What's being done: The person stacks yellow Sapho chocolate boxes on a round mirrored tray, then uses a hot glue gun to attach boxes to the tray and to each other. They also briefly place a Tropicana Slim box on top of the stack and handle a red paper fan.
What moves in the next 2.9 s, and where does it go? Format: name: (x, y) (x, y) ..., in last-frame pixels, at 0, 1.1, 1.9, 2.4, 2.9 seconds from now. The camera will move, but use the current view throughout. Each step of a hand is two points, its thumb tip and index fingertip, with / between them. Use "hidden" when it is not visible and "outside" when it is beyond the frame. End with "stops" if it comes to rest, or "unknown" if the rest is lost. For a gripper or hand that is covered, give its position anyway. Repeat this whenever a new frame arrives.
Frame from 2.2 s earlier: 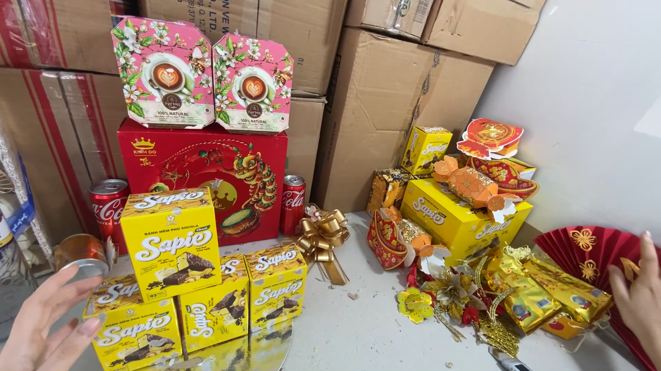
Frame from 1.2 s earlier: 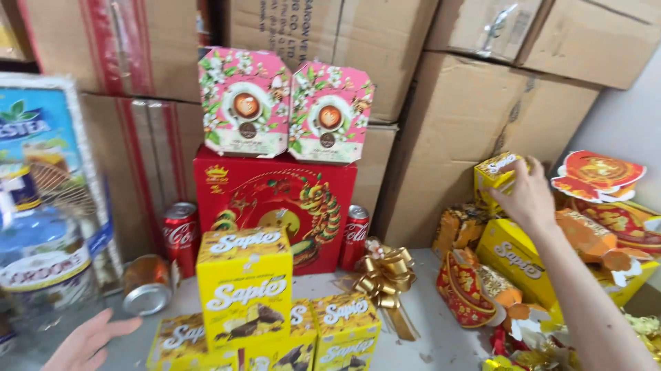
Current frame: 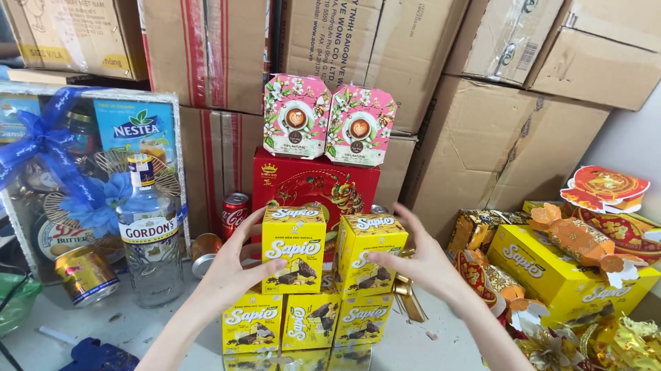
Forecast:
yellow Sapie chocolate box: (371, 254) (360, 251) (355, 253) stops
left hand: (284, 261)/(267, 212) (280, 264)/(263, 213) (282, 274)/(263, 221) (287, 276)/(267, 228) (273, 255)/(262, 218)
right hand: (371, 259)/(393, 207) (362, 262)/(366, 236) (358, 270)/(363, 244) (355, 273)/(362, 243) (361, 271)/(368, 237)

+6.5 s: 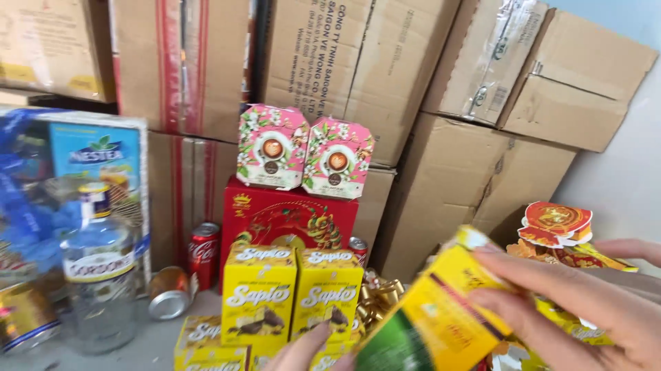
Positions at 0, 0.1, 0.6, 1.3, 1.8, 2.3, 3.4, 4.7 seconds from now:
yellow Tropicana Slim box: (439, 314) (420, 313) (299, 209) (295, 215) (284, 221) (285, 223) (282, 225) (290, 221)
gold Red Bull can: (23, 317) (23, 317) (23, 317) (23, 317) (23, 317) (23, 317) (23, 317) outside
right hand: (492, 290)/(493, 240) (492, 306)/(516, 224) (353, 281)/(355, 224) (332, 268)/(337, 230) (327, 273)/(331, 236) (316, 294)/(325, 250) (317, 295)/(323, 249) (311, 292)/(315, 253)

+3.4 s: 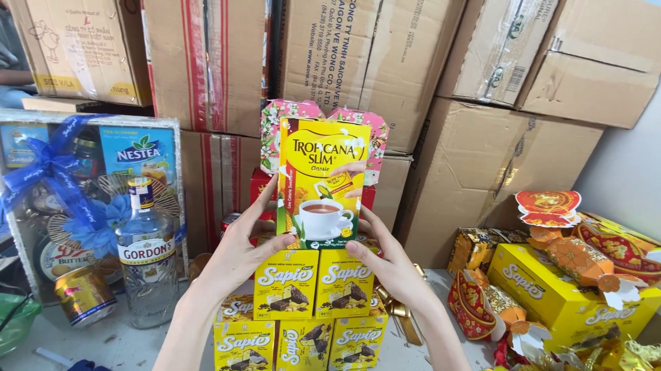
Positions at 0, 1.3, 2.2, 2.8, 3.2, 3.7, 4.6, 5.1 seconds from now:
yellow Tropicana Slim box: (322, 183) (321, 183) (325, 189) (328, 190) (331, 188) (328, 185) (324, 182) (516, 179)
gold Red Bull can: (85, 296) (69, 271) (228, 283) (230, 285) (230, 285) (228, 280) (104, 321) (104, 321)
left hand: (292, 237)/(276, 180) (93, 291)/(46, 271) (238, 326)/(228, 259) (233, 295)/(208, 249) (231, 219)/(226, 180) (240, 284)/(227, 233) (144, 298)/(59, 256) (285, 265)/(258, 195)
right hand: (353, 244)/(358, 208) (347, 241)/(351, 210) (342, 246)/(350, 209) (341, 245)/(350, 210) (344, 246)/(352, 209) (344, 246)/(355, 206) (346, 240)/(348, 219) (453, 231)/(463, 210)

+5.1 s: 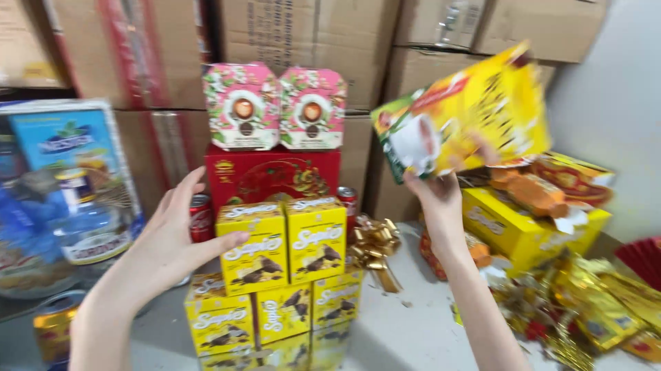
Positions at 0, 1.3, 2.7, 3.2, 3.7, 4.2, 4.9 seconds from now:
yellow Sapie box with sideways logo: (284, 312) (284, 312) (284, 312) (316, 275) (394, 211) (321, 259) (319, 301)
yellow Sapie chocolate box: (337, 297) (337, 297) (337, 297) (365, 291) (410, 305) (376, 298) (369, 299)
yellow Tropicana Slim box: (462, 116) (417, 209) stops
left hand: (243, 234)/(204, 166) (219, 249)/(201, 188) (222, 258)/(202, 221) (220, 262)/(204, 228) (236, 261)/(224, 228) (232, 210)/(246, 197) (228, 268)/(234, 242)
right hand: (410, 178)/(419, 156) (298, 195)/(296, 166) (291, 299)/(292, 235) (328, 264)/(332, 239) (386, 218)/(358, 216) (373, 250)/(372, 239) (326, 310)/(328, 257)

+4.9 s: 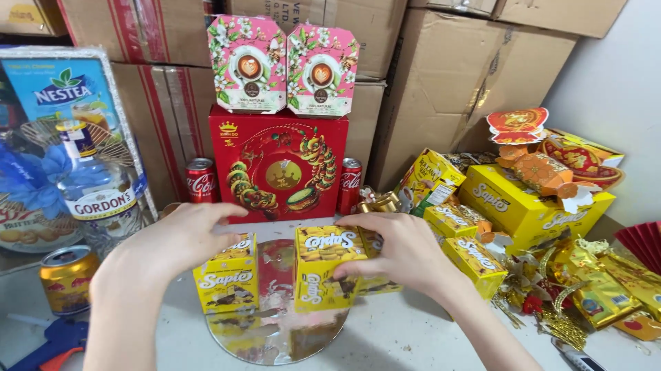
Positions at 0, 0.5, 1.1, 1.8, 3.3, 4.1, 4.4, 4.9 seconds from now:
yellow Sapie box with sideways logo: (328, 267) (315, 258) (287, 264) (272, 279) (272, 279) (366, 244) (402, 243) (392, 251)
yellow Sapie chocolate box: (379, 268) (363, 266) (334, 269) (326, 260) (326, 260) (398, 289) (433, 286) (420, 297)
blue hot glue gun: (60, 338) (60, 338) (60, 338) (60, 338) (245, 256) (179, 253) (206, 262) (193, 263)
left hand: (238, 231)/(243, 205) (225, 257)/(223, 219) (186, 228)/(175, 197) outside (197, 319)/(233, 337) (165, 300)/(204, 291) (190, 302)/(223, 303) (173, 296)/(216, 295)
right hand: (337, 276)/(340, 225) (317, 249)/(327, 219) (288, 277)/(298, 222) outside (280, 334)/(271, 285) (364, 242)/(403, 241) (393, 241)/(432, 242) (304, 329)/(303, 347)

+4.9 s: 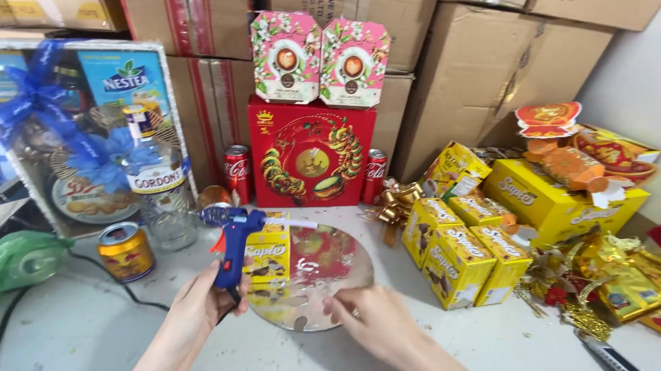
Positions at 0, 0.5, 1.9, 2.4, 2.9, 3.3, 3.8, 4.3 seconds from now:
blue hot glue gun: (234, 235) (341, 271) (537, 268) (523, 250) (482, 241) (468, 228) (405, 242) (375, 244)
left hand: (219, 261)/(254, 264) (301, 297)/(314, 314) (128, 297)/(139, 315) (140, 316)/(140, 311) (160, 318)/(169, 330) (177, 346)/(183, 346) (318, 334)/(326, 327) (359, 299)/(374, 294)
right hand: (334, 298)/(332, 315) (317, 287)/(281, 277) (561, 239)/(538, 220) (532, 231)/(508, 226) (510, 206)/(484, 226) (439, 211)/(449, 231) (430, 240)/(397, 266) (345, 279)/(313, 282)

